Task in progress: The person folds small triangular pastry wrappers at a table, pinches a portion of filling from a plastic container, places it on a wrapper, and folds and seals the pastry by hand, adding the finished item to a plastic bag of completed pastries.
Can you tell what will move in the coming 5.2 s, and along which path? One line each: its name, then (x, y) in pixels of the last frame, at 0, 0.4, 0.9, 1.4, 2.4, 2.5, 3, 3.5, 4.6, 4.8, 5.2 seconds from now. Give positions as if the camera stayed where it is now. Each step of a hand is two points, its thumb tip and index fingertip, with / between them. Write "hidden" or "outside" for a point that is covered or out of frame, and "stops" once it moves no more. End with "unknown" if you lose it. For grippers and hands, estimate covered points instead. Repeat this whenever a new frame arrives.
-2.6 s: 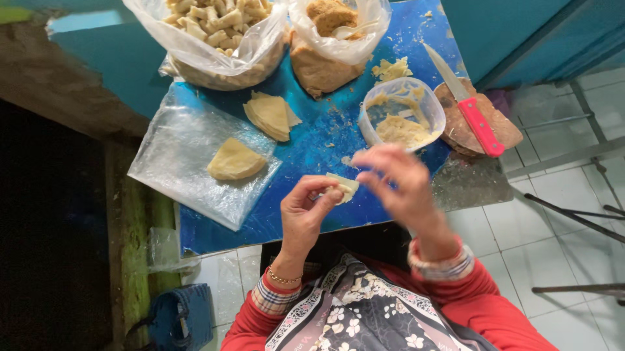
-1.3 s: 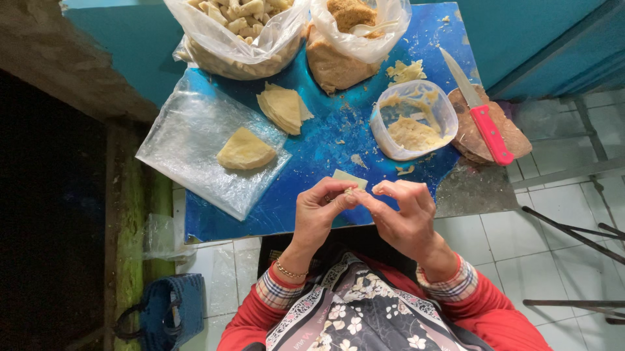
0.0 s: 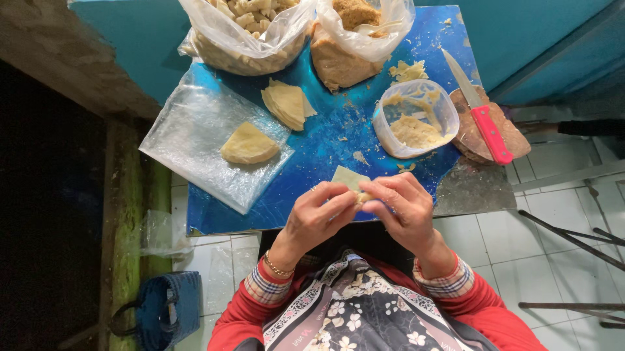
small rolled pastry: (361, 198) (356, 199) (332, 163) hidden hidden hidden hidden hidden hidden hidden hidden
small plastic spoon: (375, 28) (375, 28) (375, 28) hidden hidden (362, 40) (385, 36) (358, 177) (366, 32) (374, 28) (374, 28)
left hand: (357, 205)/(354, 195) (355, 209)/(341, 189) (328, 186)/(326, 175) (343, 201)/(341, 195) (331, 207)/(335, 199) (332, 208)/(336, 200) (321, 194)/(326, 184) (332, 194)/(341, 177) (328, 196)/(320, 186) (326, 193)/(320, 188) (330, 192)/(324, 189)
right hand: (364, 202)/(367, 183) (359, 201)/(362, 189) (344, 158)/(343, 150) (390, 35)/(396, 28) (373, 27)/(374, 28) (373, 32)/(372, 34) (406, 37)/(402, 44) (371, 176)/(372, 171) (374, 26)/(375, 7) (373, 142)/(377, 143) (359, 188)/(365, 183)

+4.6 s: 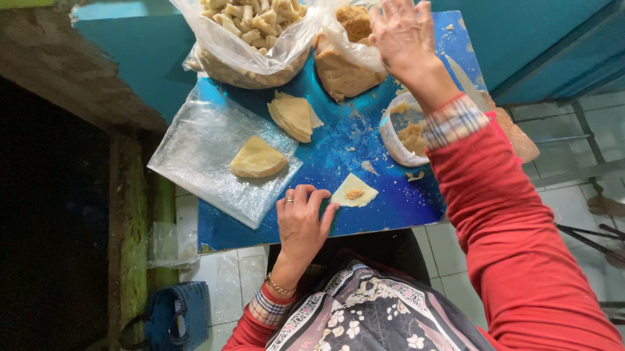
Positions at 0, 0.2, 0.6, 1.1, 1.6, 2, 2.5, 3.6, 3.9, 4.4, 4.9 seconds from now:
triangular pastry wrapper: (353, 192) (353, 192) (351, 192) (349, 191) (347, 188) (348, 193) (348, 195) (354, 199) (359, 200) (360, 203) (359, 206)
left hand: (336, 205)/(327, 195) (334, 202)/(328, 197) (338, 201)/(332, 198) (345, 199)/(339, 194) (341, 201)/(343, 200) (344, 199)/(345, 197) (345, 207)/(345, 201) (352, 211)/(350, 204) (354, 205)/(351, 205) (351, 211)/(352, 204) (345, 210)/(351, 205)
right hand: (376, 34)/(378, 16) (380, 151)/(384, 152) (367, 196)/(372, 190) (356, 205)/(356, 192) (357, 205)/(352, 194) (354, 200)/(358, 195) (354, 201)/(355, 198) (358, 198)/(364, 199) (388, 175)/(392, 160) (415, 164)/(427, 154) (376, 203)/(354, 196)

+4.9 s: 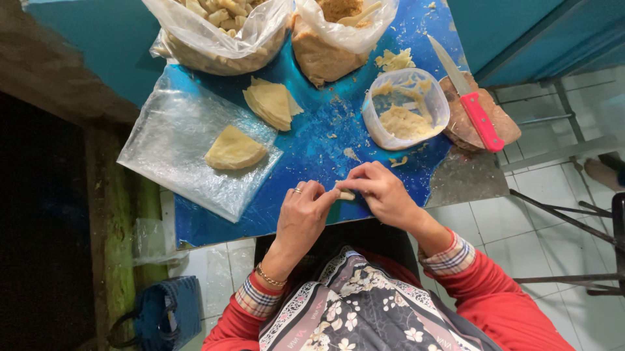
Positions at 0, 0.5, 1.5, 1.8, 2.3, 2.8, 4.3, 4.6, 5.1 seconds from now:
triangular pastry wrapper: (345, 194) (343, 194) (338, 190) (337, 188) (333, 174) hidden hidden hidden hidden
thin triangular pastry wrapper: hidden hidden hidden hidden hidden hidden (333, 170) (332, 189) (285, 180)
small pastry wrapper piece: hidden hidden hidden hidden hidden hidden (340, 171) (349, 182) (336, 178)
left hand: (330, 199)/(337, 194) (333, 199)/(334, 196) (333, 195)/(331, 192) (334, 195)/(332, 187) (332, 179)/(328, 173) (329, 176)/(326, 167) (332, 182)/(325, 175) (319, 186)/(320, 184) (269, 184)/(269, 180)
right hand: (361, 190)/(339, 184) (364, 184)/(341, 183) (347, 194)/(346, 186) (346, 195)/(338, 182) (343, 179)/(338, 166) unknown

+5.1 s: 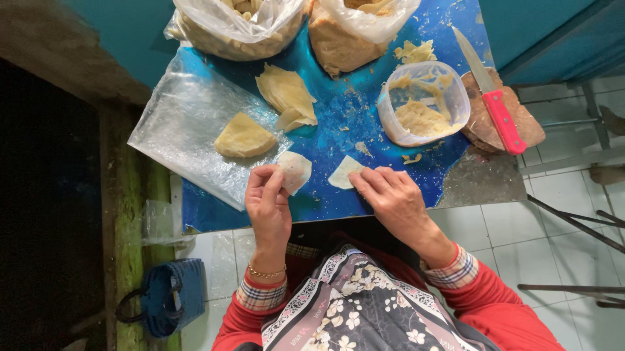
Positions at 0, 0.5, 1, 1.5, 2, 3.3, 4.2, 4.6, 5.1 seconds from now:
thin triangular pastry wrapper: (293, 171) (317, 181) (328, 174) (327, 168) (328, 170) (324, 168) (340, 163) stops
small pastry wrapper piece: (346, 173) (353, 177) (353, 177) (350, 180) (371, 179) (332, 179) (348, 179) stops
left hand: (277, 174)/(277, 170) (295, 174)/(302, 172) (322, 180)/(325, 172) (324, 194)/(326, 180) (318, 183)/(319, 173) (315, 187)/(321, 182) (341, 193)/(341, 186) stops
right hand: (368, 191)/(354, 172) (376, 164)/(368, 154) (332, 170)/(326, 155) (358, 177)/(347, 164) (376, 172)/(378, 161) (346, 180)/(340, 176) (409, 149)/(414, 141) (409, 150)/(421, 130) (410, 151)/(414, 132)

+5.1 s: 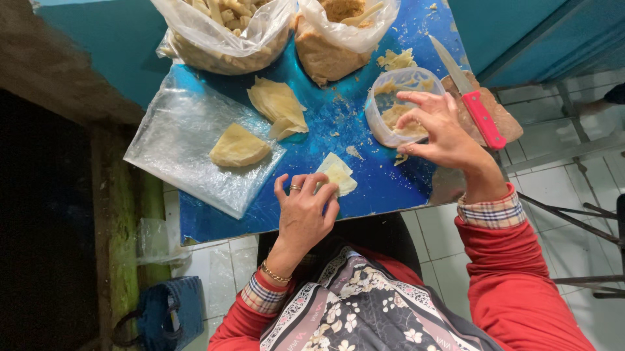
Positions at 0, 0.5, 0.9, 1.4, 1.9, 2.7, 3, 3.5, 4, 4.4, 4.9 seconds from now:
small plastic spoon: (360, 18) (360, 18) (360, 18) (360, 18) (360, 18) (358, 26) (350, 30) (342, 22) (351, 16) (361, 25) (372, 12)
left hand: (334, 198)/(336, 190) (334, 200)/(336, 191) (336, 202)/(338, 191) (337, 202)/(338, 191) (334, 197)/(337, 191) (336, 192)/(335, 189) (335, 191)/(333, 185) (338, 190)/(331, 185) (332, 187)/(328, 185) (327, 187)/(324, 184) (326, 187)/(324, 181)
right hand: (399, 153)/(402, 135) (396, 147)/(390, 134) (358, 172)/(335, 157) (362, 178)/(336, 165) (370, 140)/(368, 110) (361, 18)/(369, 11) (350, 37)/(357, 30) (344, 20)/(345, 18) (363, 12)/(361, 12) (369, 11)/(368, 12) (385, 11)/(384, 12)

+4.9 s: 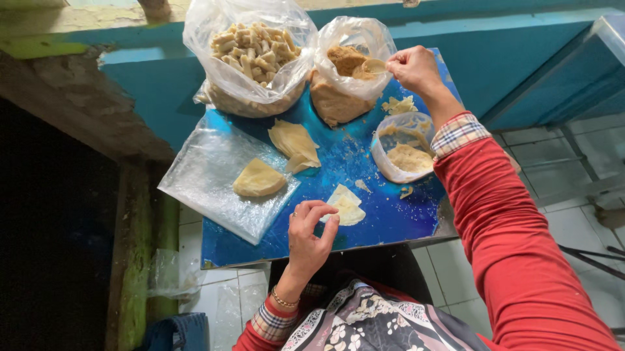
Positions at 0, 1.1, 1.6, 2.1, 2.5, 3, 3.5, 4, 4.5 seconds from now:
small plastic spoon: (377, 65) (380, 64) (366, 176) (353, 208) (361, 201) (363, 72) stops
left hand: (336, 217)/(334, 212) (333, 216)/(331, 212) (323, 213)/(322, 203) (343, 227)/(345, 211) (335, 228)/(335, 214) (329, 225)/(321, 218) (335, 221)/(328, 218) (341, 229)/(342, 219) (334, 216)/(333, 210)
right hand: (389, 65)/(388, 66) (393, 62)/(392, 63) (379, 170)/(380, 166) (367, 209)/(361, 199) (374, 198)/(372, 192) (376, 61)/(376, 61) (361, 218)/(365, 210) (347, 231)/(348, 215) (353, 223)/(349, 214)

